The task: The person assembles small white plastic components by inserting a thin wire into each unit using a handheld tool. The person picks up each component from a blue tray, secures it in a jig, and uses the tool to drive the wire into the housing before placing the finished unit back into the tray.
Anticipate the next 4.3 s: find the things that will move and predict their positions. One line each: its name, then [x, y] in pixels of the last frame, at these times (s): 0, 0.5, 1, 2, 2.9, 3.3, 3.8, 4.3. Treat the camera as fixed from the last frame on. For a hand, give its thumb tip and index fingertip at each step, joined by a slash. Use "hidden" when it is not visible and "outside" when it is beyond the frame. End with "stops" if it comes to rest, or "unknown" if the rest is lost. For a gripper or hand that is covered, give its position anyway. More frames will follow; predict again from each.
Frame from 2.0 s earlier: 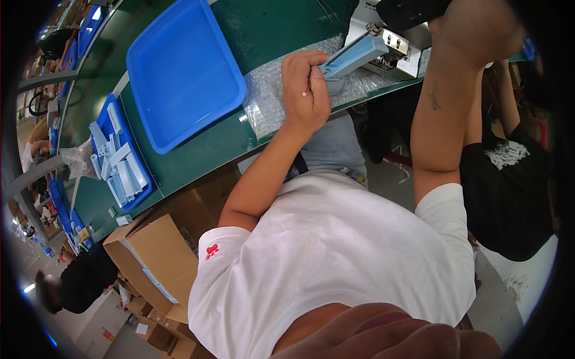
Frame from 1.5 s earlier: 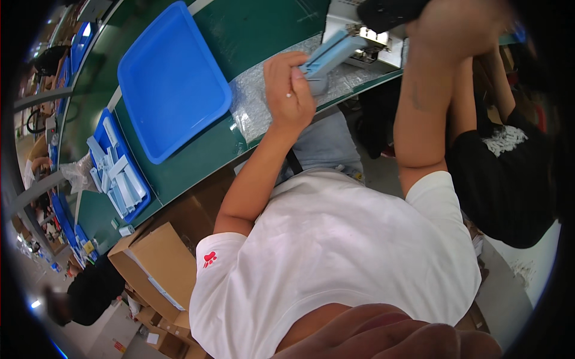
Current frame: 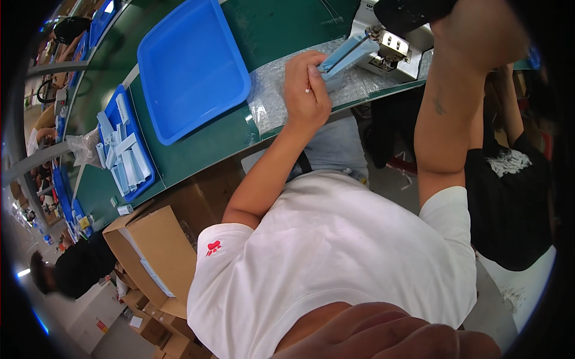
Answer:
light blue plastic housing: [344, 58] [347, 58] [335, 65] [307, 61] [312, 68] [316, 62] stops
black electric screwdriver: hidden hidden [428, 27] hidden hidden hidden hidden outside
left hand: [312, 66]/[322, 59] [316, 67]/[326, 61] [308, 66]/[319, 59] [295, 66]/[298, 56] [298, 68]/[306, 59] [299, 67]/[309, 59] [297, 68]/[308, 57] [302, 70]/[307, 60]

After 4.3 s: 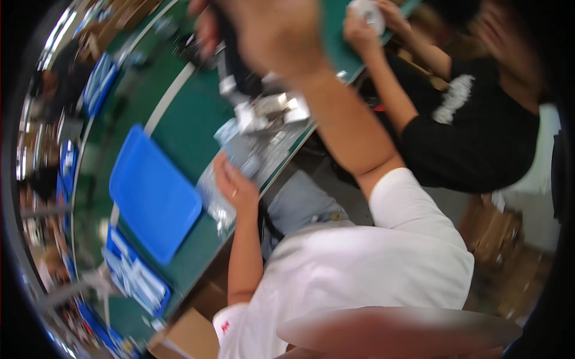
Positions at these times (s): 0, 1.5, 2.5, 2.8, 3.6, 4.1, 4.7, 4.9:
light blue plastic housing: [237, 149] [258, 138] [241, 147] [224, 152] [226, 145] [215, 148] [203, 171] [203, 173]
black electric screwdriver: [235, 49] [209, 119] [203, 100] [210, 37] [240, 38] [239, 17] stops
left hand: [230, 163]/[230, 152] [244, 157]/[243, 152] [230, 161]/[233, 152] [218, 164]/[222, 158] [218, 158]/[221, 151] [209, 165]/[212, 156] [201, 181]/[203, 169] [201, 183]/[203, 171]
right hand: outside [222, 9]/[208, 5] outside unknown

